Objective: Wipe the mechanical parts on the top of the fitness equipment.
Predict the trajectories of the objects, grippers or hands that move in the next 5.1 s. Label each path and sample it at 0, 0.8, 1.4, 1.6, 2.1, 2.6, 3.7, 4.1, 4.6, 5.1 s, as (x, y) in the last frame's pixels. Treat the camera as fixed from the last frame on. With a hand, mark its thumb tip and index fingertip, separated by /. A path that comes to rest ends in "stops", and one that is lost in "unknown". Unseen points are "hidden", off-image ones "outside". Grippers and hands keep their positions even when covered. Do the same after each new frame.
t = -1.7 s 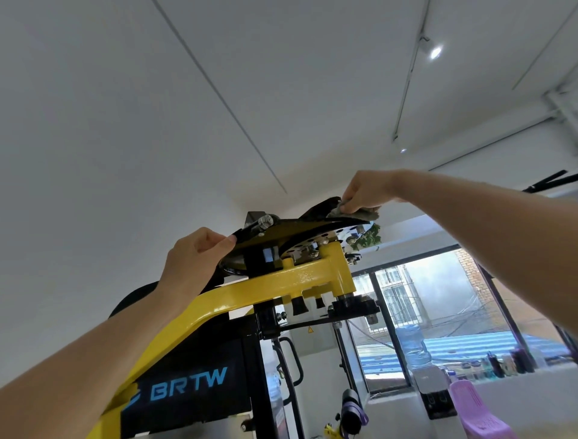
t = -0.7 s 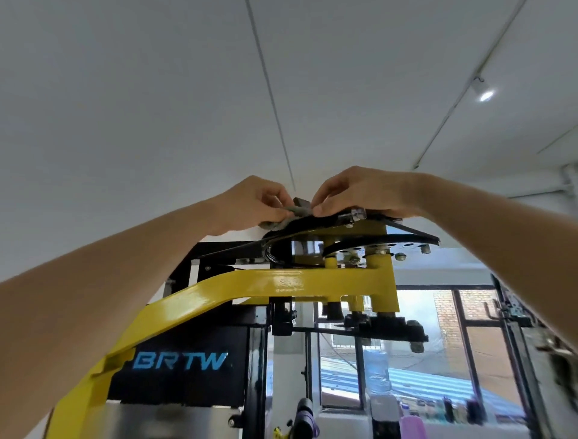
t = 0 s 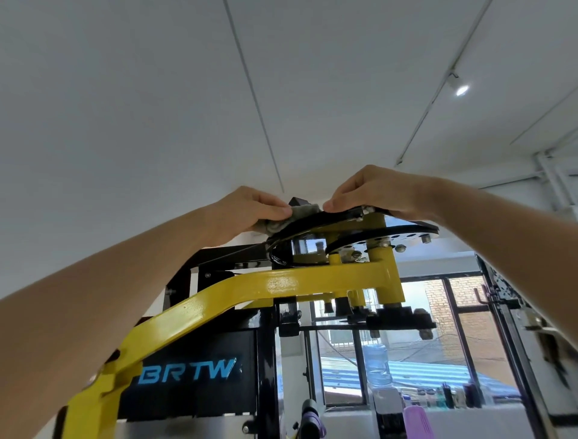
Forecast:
gray-green cleaning cloth: (291, 217) (407, 212) (441, 224) (432, 221) (425, 217) (463, 245) (378, 294) (370, 282) (420, 293) (426, 243)
left hand: (285, 215)/(291, 219) (429, 197)/(413, 215) (436, 232)/(438, 223) (423, 228)/(424, 220) (418, 225)/(418, 221) (469, 238)/(469, 234) (361, 293)/(367, 285) (355, 277)/(359, 268) (416, 275)/(420, 274) (443, 214)/(437, 218)
right hand: (325, 206)/(329, 220) (420, 216)/(418, 218) (446, 231)/(447, 229) (438, 223)/(429, 214) (426, 219)/(418, 215) (461, 252)/(461, 251) (393, 276)/(389, 271) (389, 268)/(387, 261) (429, 281)/(429, 285) (430, 228)/(425, 222)

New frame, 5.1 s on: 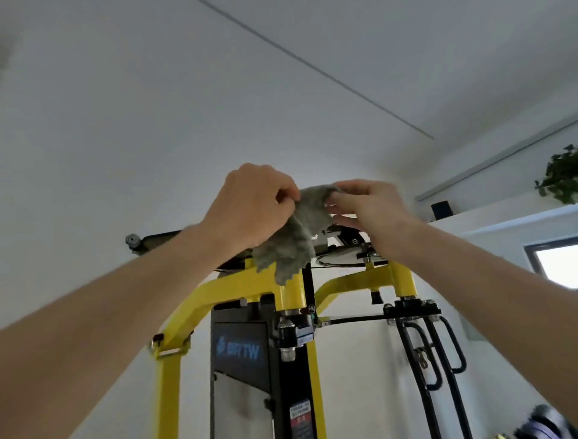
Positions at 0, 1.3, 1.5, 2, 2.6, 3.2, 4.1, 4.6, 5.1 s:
gray-green cleaning cloth: (296, 232) (310, 250) (316, 250) (355, 252) (407, 246) (447, 248) (372, 286) (313, 265) (312, 254)
left hand: (286, 190)/(300, 192) (324, 252)/(326, 240) (326, 251)/(322, 243) (348, 244)/(345, 246) (404, 235)/(410, 231) (448, 241)/(448, 233) (379, 281)/(376, 272) (323, 243)/(321, 221) (310, 244)/(320, 221)
right hand: (330, 199)/(329, 191) (336, 239)/(323, 242) (340, 238)/(330, 246) (379, 231)/(371, 238) (432, 229)/(421, 230) (460, 252)/(457, 254) (381, 283)/(373, 275) (319, 260)/(312, 273) (318, 255)/(308, 245)

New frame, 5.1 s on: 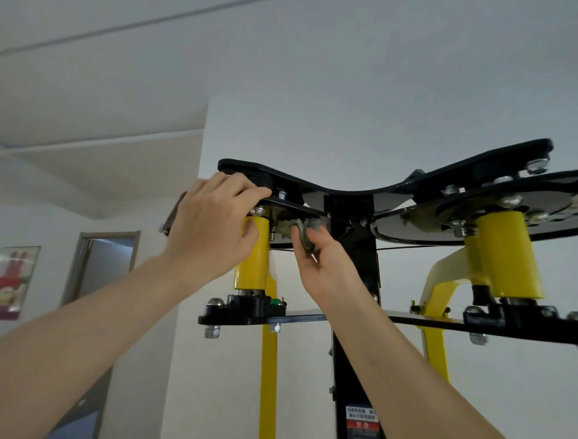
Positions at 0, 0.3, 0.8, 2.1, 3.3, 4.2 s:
gray-green cleaning cloth: (303, 230) (302, 240) (292, 247) (256, 177) (377, 199) (517, 157)
left hand: (245, 220)/(262, 191) (240, 221)/(262, 191) (237, 225)/(261, 191) (262, 152)/(262, 145) (379, 186)/(384, 186) (524, 145)/(516, 140)
right hand: (303, 231)/(305, 220) (309, 235)/(301, 250) (293, 238)/(287, 238) (259, 162)/(257, 172) (388, 180)/(390, 184) (548, 131)/(537, 132)

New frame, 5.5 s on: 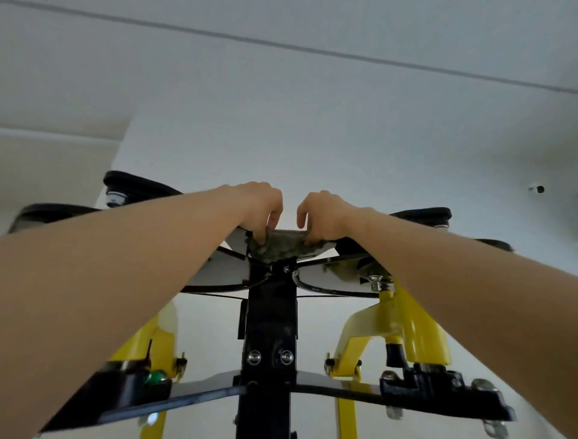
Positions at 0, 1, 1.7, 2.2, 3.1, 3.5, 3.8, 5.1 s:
gray-green cleaning cloth: (284, 245) (279, 262) (257, 389) (270, 370) (326, 385) (272, 374) (234, 375) (252, 407)
left hand: (261, 245)/(269, 229) (268, 234)/(258, 227) (258, 361)/(267, 370) (238, 352)/(258, 364) (332, 378)/(331, 384) (252, 372)/(257, 371) (227, 373)/(228, 374) (199, 422)/(208, 423)
right hand: (304, 244)/(301, 230) (281, 246)/(286, 241) (293, 372)/(269, 378) (306, 358)/(279, 364) (360, 381)/(359, 382) (299, 365)/(283, 369) (267, 369)/(251, 373) (276, 415)/(271, 424)

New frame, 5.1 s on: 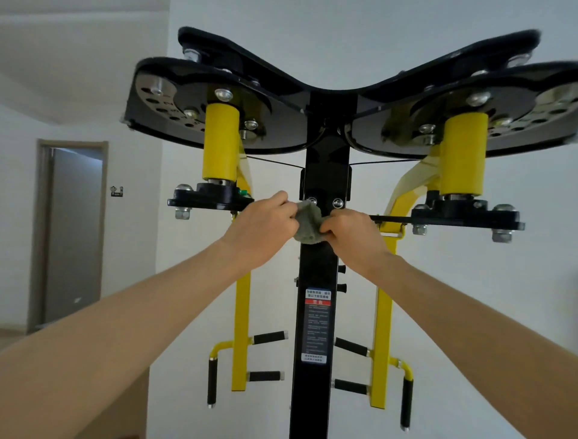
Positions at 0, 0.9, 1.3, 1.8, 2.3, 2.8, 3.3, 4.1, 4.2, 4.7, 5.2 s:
gray-green cleaning cloth: (310, 223) (311, 316) (317, 249) (320, 230) (274, 225) (252, 221) (194, 220) (281, 249) (286, 267) (345, 244) (408, 246)
left hand: (275, 225)/(281, 227) (307, 316)/(313, 318) (255, 257)/(255, 249) (235, 212)/(241, 216) (190, 220)/(193, 206) (191, 198)/(187, 202) (176, 192)/(168, 209) (251, 247)/(252, 239) (288, 259)/(282, 243) (349, 244)/(346, 243) (394, 231)/(413, 230)
right hand: (327, 231)/(324, 236) (312, 313)/(307, 308) (325, 230)/(318, 244) (328, 233)/(331, 231) (278, 221)/(280, 217) (260, 220)/(255, 217) (198, 218)/(194, 217) (290, 237)/(284, 240) (298, 252)/(289, 246) (466, 205)/(476, 184) (470, 208)/(481, 181)

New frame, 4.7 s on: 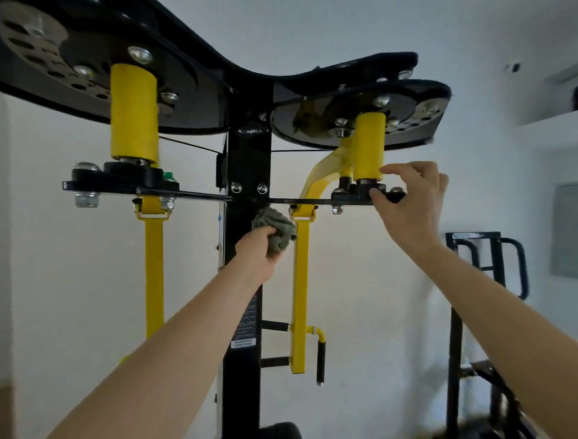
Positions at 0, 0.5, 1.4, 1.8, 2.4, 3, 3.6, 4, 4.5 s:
gray-green cleaning cloth: (274, 228) (329, 225) (358, 224) (385, 241) (319, 339) (231, 348) (257, 285) (247, 249) (245, 240)
left hand: (278, 228)/(273, 227) (316, 213)/(333, 211) (354, 206)/(352, 213) (382, 223)/(385, 220) (312, 310)/(315, 323) (246, 314)/(248, 315) (231, 268)/(233, 264) (225, 218)/(222, 223) (240, 221)/(225, 208)
right hand: (373, 188)/(380, 171) (376, 191)/(382, 169) (392, 194)/(383, 187) (400, 221)/(399, 191) (336, 318)/(332, 321) (241, 325)/(236, 321) (271, 256)/(271, 259) (267, 225)/(267, 220) (249, 228)/(263, 207)

